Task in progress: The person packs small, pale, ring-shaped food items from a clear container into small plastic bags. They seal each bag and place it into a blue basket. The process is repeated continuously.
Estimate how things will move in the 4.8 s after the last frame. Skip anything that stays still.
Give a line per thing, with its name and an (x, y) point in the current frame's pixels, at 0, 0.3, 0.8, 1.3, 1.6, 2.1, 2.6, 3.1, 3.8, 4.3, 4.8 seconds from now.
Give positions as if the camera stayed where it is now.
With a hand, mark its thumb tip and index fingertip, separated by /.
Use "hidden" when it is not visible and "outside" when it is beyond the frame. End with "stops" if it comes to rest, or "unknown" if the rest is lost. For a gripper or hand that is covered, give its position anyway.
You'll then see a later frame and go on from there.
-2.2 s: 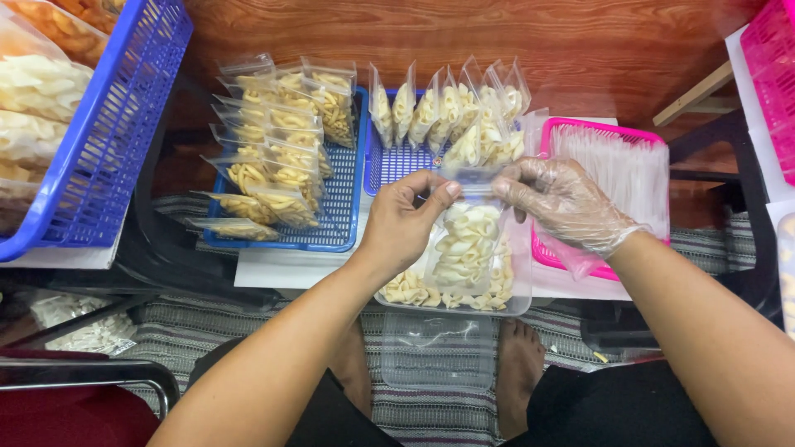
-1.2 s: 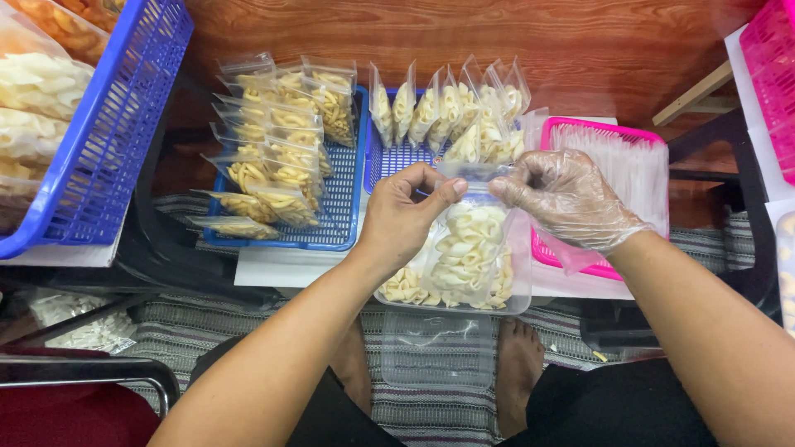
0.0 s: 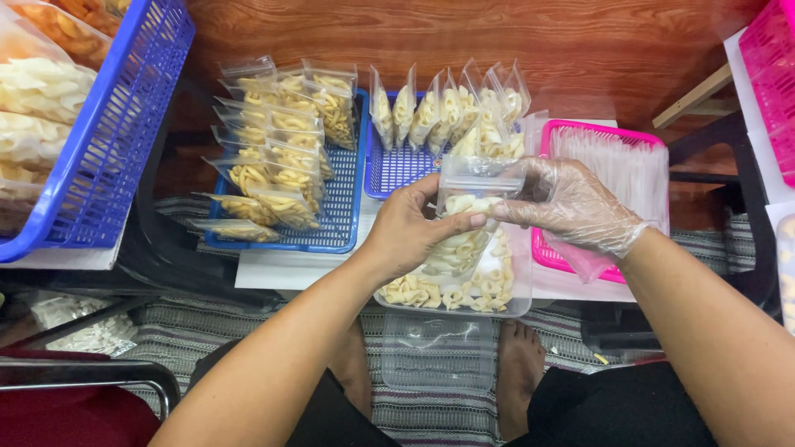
filled zip bag of pale rings: (467, 221) (475, 222) (481, 220) (478, 201) (476, 200) (470, 210) (469, 213) (464, 194) (442, 182) (459, 152) (454, 161)
left hand: (489, 219)/(474, 193) (488, 233)/(470, 207) (474, 227)/(465, 200) (463, 199)/(457, 194) (457, 195)/(450, 192) (473, 213)/(460, 192) (493, 215)/(476, 192) (486, 158)/(489, 154) (445, 146)/(444, 146) (421, 193)/(416, 187) (418, 201)/(412, 198)
right hand: (487, 216)/(492, 195) (502, 180)/(511, 186) (505, 180)/(511, 181) (510, 167)/(514, 165) (511, 164)/(516, 166) (493, 209)/(490, 179) (494, 220)/(498, 187) (502, 154)/(506, 146) (471, 159)/(478, 170) (480, 145)/(485, 149) (476, 158)/(479, 162)

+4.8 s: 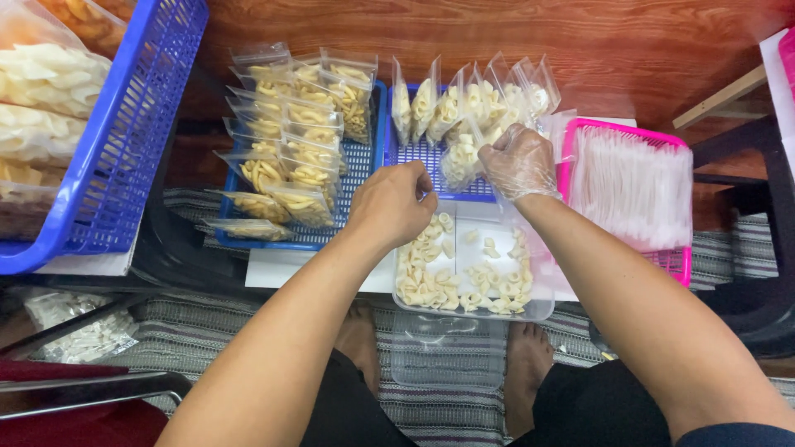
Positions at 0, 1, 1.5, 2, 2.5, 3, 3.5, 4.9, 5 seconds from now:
left hand: (432, 196)/(426, 193) (433, 202)/(428, 198) (433, 202)/(429, 198) (436, 203)/(429, 198) (436, 206)/(427, 200) (434, 205)/(427, 200) (435, 208)/(428, 202) (459, 216)/(447, 200) (485, 225)/(466, 184)
right hand: (488, 152)/(490, 156) (480, 146)/(490, 153) (531, 144)/(543, 151) (588, 202)/(603, 202) (584, 198)/(597, 192) (596, 193)/(600, 191) (593, 194)/(596, 190) (700, 149)/(695, 156) (701, 151)/(700, 151)

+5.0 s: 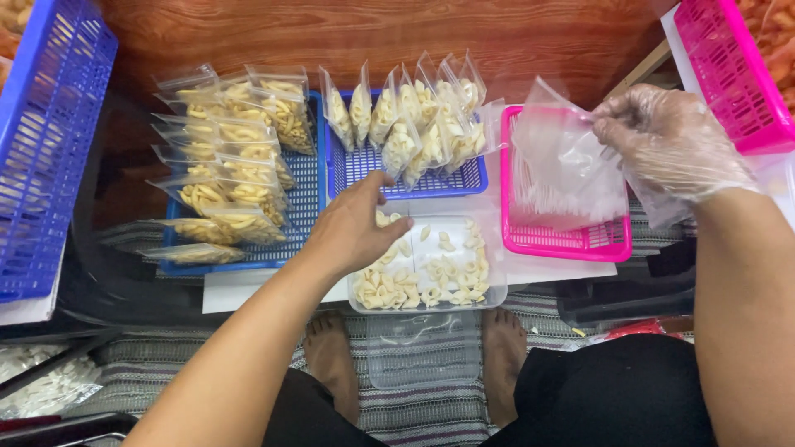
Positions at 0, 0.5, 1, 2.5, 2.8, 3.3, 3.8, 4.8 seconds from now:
small clear zip bag: (571, 143) (471, 202) (453, 214) (448, 219) (445, 215) (448, 249) (443, 254) (364, 227)
left hand: (412, 222)/(392, 185) (469, 257)/(453, 161) (482, 263)/(442, 162) (457, 252)/(445, 180) (455, 257)/(434, 170) (459, 305)/(465, 208) (451, 295)/(456, 224) (375, 256)/(363, 214)
right hand: (598, 127)/(597, 127) (470, 192)/(456, 167) (455, 214)/(447, 201) (450, 213)/(457, 206) (458, 197)/(456, 186) (462, 275)/(480, 272) (471, 270)/(468, 272) (446, 272)/(425, 241)

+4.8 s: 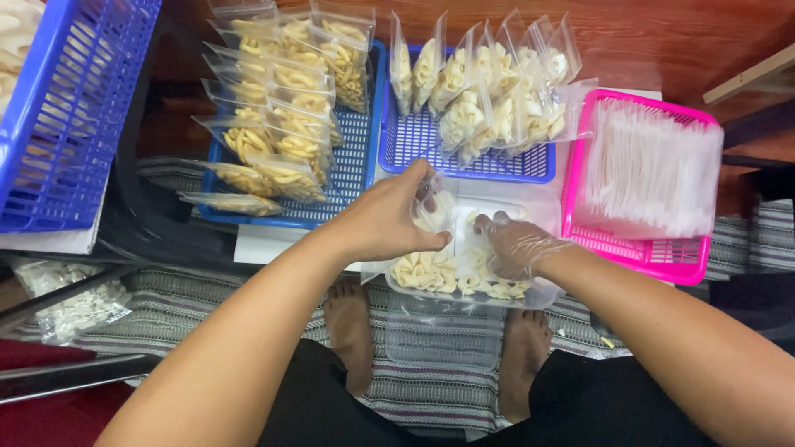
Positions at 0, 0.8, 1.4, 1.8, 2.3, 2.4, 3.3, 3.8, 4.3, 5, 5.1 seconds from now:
small clear zip bag: (434, 207) (429, 183) (442, 206) (447, 215) (448, 219) (446, 212) (444, 214) (456, 222) (457, 224) stops
handful of pale ring snacks: hidden hidden hidden hidden hidden hidden hidden (520, 193) (491, 200) stops
left hand: (443, 243)/(432, 192) (449, 222)/(432, 166) (461, 245)/(453, 181) (456, 254)/(453, 194) (459, 257)/(451, 199) (454, 248)/(448, 190) (453, 251)/(449, 189) (463, 257)/(455, 204) (465, 260)/(454, 206) (466, 264)/(457, 208) (466, 266)/(464, 204)
right hand: (494, 262)/(475, 225) (421, 285)/(419, 242) (459, 232)/(463, 231) (496, 206)/(492, 188) (494, 180)/(483, 180) (480, 199)/(474, 188) (459, 251)/(466, 234) (482, 210)/(478, 190) (466, 212)/(462, 195) stops

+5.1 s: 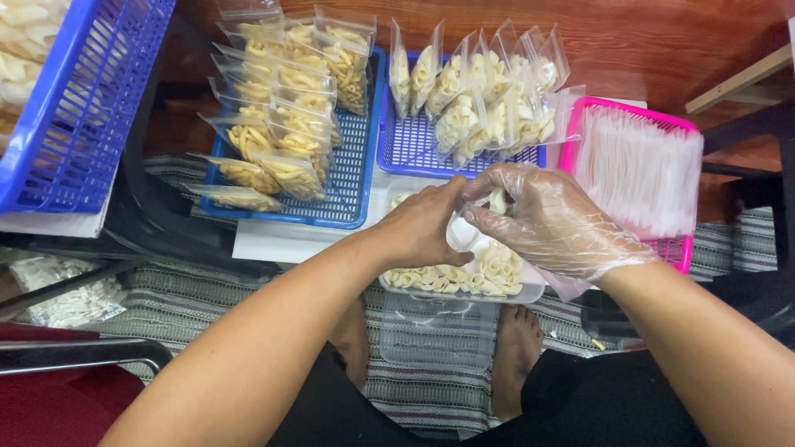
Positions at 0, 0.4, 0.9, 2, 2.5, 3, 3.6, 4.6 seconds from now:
small clear zip bag: (461, 228) (460, 230) (460, 230) (444, 197) (444, 203) (454, 214) (457, 222) (454, 215)
handful of pale ring snacks: hidden hidden hidden hidden hidden (502, 176) (480, 193) hidden
left hand: (470, 263)/(468, 204) (470, 265)/(466, 206) (471, 266)/(468, 205) (459, 232)/(451, 176) (457, 241)/(450, 182) (462, 250)/(458, 194) stops
right hand: (471, 213)/(466, 199) (472, 215)/(467, 200) (474, 217)/(468, 189) (444, 281)/(440, 241) (457, 251)/(459, 240) (491, 194)/(491, 161) (469, 207)/(467, 182) (474, 197)/(470, 183)

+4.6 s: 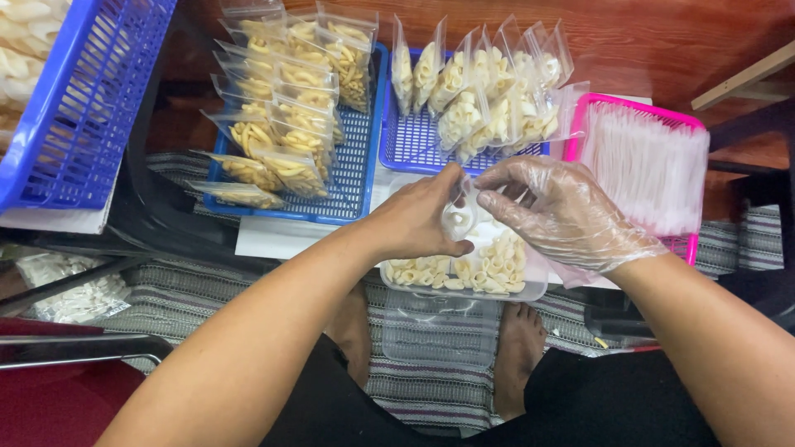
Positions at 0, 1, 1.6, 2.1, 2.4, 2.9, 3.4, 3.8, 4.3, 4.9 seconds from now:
small clear zip bag: (458, 215) (445, 203) (445, 206) (445, 204) (446, 207) (454, 215) (458, 222) stops
handful of pale ring snacks: hidden hidden hidden hidden hidden (513, 177) (483, 217) (475, 227) (467, 225) hidden
left hand: (467, 253)/(462, 198) (461, 236)/(449, 184) (458, 237)/(449, 186) (458, 239)/(451, 184) (458, 241)/(452, 186) (463, 247)/(456, 195) (463, 258)/(455, 206) (461, 264)/(460, 206) (462, 266)/(462, 208) (458, 261)/(471, 207)
right hand: (479, 197)/(475, 182) (452, 219)/(469, 217) (482, 224)/(489, 210) (438, 238)/(445, 207) (431, 242)/(437, 202) (506, 195)/(502, 150) (472, 225)/(455, 199) (476, 234)/(459, 210) (481, 235)/(466, 210) (478, 221)/(468, 220)

